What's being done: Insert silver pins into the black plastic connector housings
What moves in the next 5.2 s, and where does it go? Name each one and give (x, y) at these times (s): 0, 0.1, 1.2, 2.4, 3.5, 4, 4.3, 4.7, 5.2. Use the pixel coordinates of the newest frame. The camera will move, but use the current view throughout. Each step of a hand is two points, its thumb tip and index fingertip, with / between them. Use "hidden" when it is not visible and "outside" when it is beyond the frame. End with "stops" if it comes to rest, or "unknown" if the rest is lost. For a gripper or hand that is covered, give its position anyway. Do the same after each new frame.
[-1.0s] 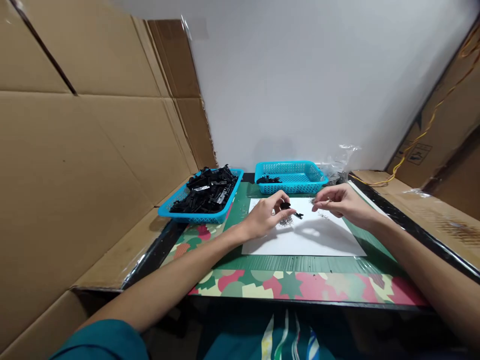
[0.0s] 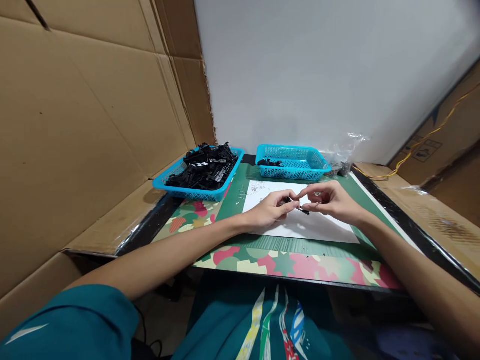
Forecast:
black plastic connector housing: (295, 205) (293, 203) (293, 208) (292, 209) (295, 210) (294, 210) (295, 210) (294, 209) (270, 182)
left hand: (305, 203)/(298, 208) (302, 200)/(297, 206) (299, 215)/(300, 204) (299, 214)/(299, 204) (299, 216)/(303, 207) (299, 216)/(302, 207) (298, 217)/(303, 207) (300, 215)/(303, 207) (278, 182)/(283, 181)
right hand: (303, 206)/(298, 201) (301, 203)/(299, 201) (306, 203)/(307, 207) (311, 186)/(308, 192) (303, 188)/(311, 202) (300, 186)/(308, 203) (300, 186)/(308, 204) (302, 185)/(307, 205) (303, 189)/(309, 206)

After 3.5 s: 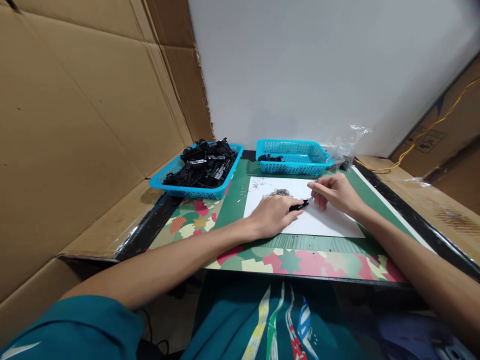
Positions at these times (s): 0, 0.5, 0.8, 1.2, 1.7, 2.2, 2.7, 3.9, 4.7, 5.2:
black plastic connector housing: (298, 206) (297, 206) (297, 206) (297, 205) (272, 178) (277, 182) (282, 181) (283, 190) (282, 188) (283, 185)
left hand: (302, 212)/(306, 203) (303, 212)/(305, 203) (302, 213)/(306, 203) (304, 211)/(306, 202) (280, 177)/(285, 177) (287, 181)/(291, 182) (289, 189)/(294, 188) (291, 196)/(292, 198) (289, 193)/(290, 196) (290, 191)/(290, 194)
right hand: (306, 183)/(315, 198) (303, 181)/(312, 199) (303, 181)/(311, 200) (305, 180)/(310, 200) (306, 184)/(313, 201) (293, 205)/(294, 208) (296, 192)/(300, 199) (293, 191)/(296, 197) (293, 186)/(295, 193) (292, 191)/(292, 195)

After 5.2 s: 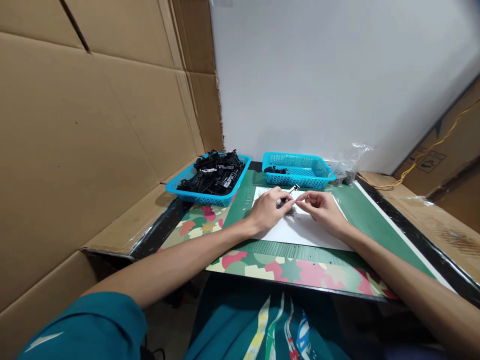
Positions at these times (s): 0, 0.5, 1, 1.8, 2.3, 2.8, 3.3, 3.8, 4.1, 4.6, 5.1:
black plastic connector housing: (287, 195) (292, 189) (296, 196) (296, 197) (299, 194) (291, 203) (299, 206) (302, 208) stops
small metal pushing tool: hidden hidden hidden hidden hidden hidden hidden (317, 200) (307, 202) (304, 205) (305, 206)
left hand: (294, 201)/(294, 204) (292, 201)/(291, 177) (293, 207)/(299, 195) (294, 209)/(301, 194) (300, 205)/(306, 200) (301, 205)/(301, 204) (297, 209)/(296, 206) (298, 212)/(298, 208) (298, 214)/(299, 210) (298, 215)/(300, 212) (300, 216)/(299, 214)
right hand: (295, 201)/(296, 206) (305, 202)/(303, 204) (303, 205)/(302, 212) (302, 206)/(298, 210) (305, 203)/(298, 204) (304, 203)/(300, 206) (304, 204)/(299, 203) (318, 183)/(313, 196) (309, 185)/(307, 203) (305, 187)/(306, 205) (303, 189)/(306, 207)

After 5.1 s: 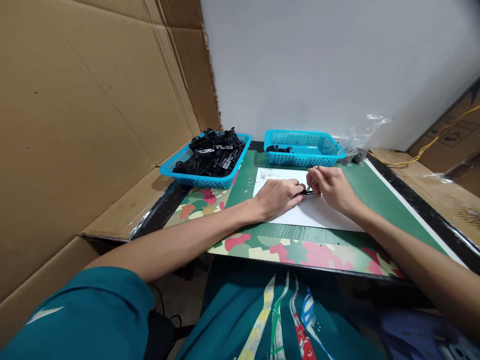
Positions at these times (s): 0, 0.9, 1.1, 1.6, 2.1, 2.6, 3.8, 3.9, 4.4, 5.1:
black plastic connector housing: (305, 192) (310, 191) (307, 190) (278, 165) (281, 159) (291, 163) (295, 162) (294, 161) (296, 163) (297, 166)
small metal pushing tool: (309, 186) (317, 181) (336, 179) hidden hidden hidden hidden hidden hidden hidden
left hand: (304, 197)/(302, 195) (303, 195)/(304, 194) (302, 194)/(304, 190) (289, 166)/(284, 165) (290, 168)/(290, 170) (302, 171)/(295, 174) (298, 172)/(301, 157) (298, 171)/(300, 158) (294, 171)/(302, 158) (293, 174)/(304, 164)
right hand: (308, 168)/(310, 187) (321, 157)/(318, 180) (340, 147)/(335, 174) (313, 176)/(312, 178) (306, 175)/(309, 179) (298, 170)/(299, 176) (307, 171)/(302, 174) (307, 171)/(301, 173) (303, 173)/(297, 176) (300, 176)/(296, 181)

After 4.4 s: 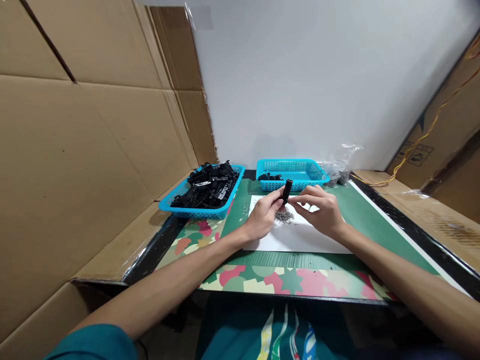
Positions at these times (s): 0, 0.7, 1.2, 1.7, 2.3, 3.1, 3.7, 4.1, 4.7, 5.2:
black plastic connector housing: (287, 192) (288, 194) (288, 195) (290, 197) (288, 209) (298, 217) (292, 219) (292, 219) (291, 220) (282, 180)
small metal pushing tool: hidden hidden (308, 218) hidden hidden (310, 202) (295, 210) (296, 212) hidden hidden
left hand: (285, 199)/(292, 187) (285, 202)/(294, 192) (286, 203)/(296, 191) (286, 200)/(293, 188) (290, 204)/(289, 205) (294, 221)/(294, 220) (295, 223)/(294, 222) (295, 223)/(293, 223) (294, 223)/(293, 227) (279, 184)/(280, 179)
right hand: (293, 201)/(288, 204) (291, 204)/(289, 209) (291, 207)/(289, 212) (289, 205)/(287, 208) (294, 206)/(295, 211) (303, 189)/(302, 204) (291, 196)/(297, 213) (290, 197)/(298, 215) (289, 200)/(301, 217) (314, 176)/(322, 200)

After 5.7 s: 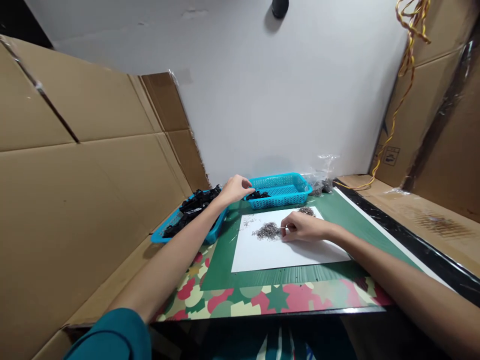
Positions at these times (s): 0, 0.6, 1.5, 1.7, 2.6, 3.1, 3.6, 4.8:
black plastic connector housing: hidden hidden hidden (200, 199) (272, 210) (274, 218) (271, 217) (272, 221)
silver pin: hidden hidden (285, 229) (284, 232) (280, 213) (280, 230) (278, 224) (278, 228)
left hand: (254, 189)/(251, 189) (199, 214)/(194, 212) (200, 205)/(199, 204) (197, 194)/(195, 195) (274, 209)/(271, 220) (282, 223)/(283, 227) (280, 221)/(280, 225) (272, 219)/(282, 229)
right hand: (282, 241)/(285, 240) (290, 243)/(290, 246) (292, 245)/(294, 246) (291, 241)/(294, 243) (282, 215)/(284, 216) (281, 227)/(288, 216) (278, 225)/(282, 224) (284, 232)/(286, 240)

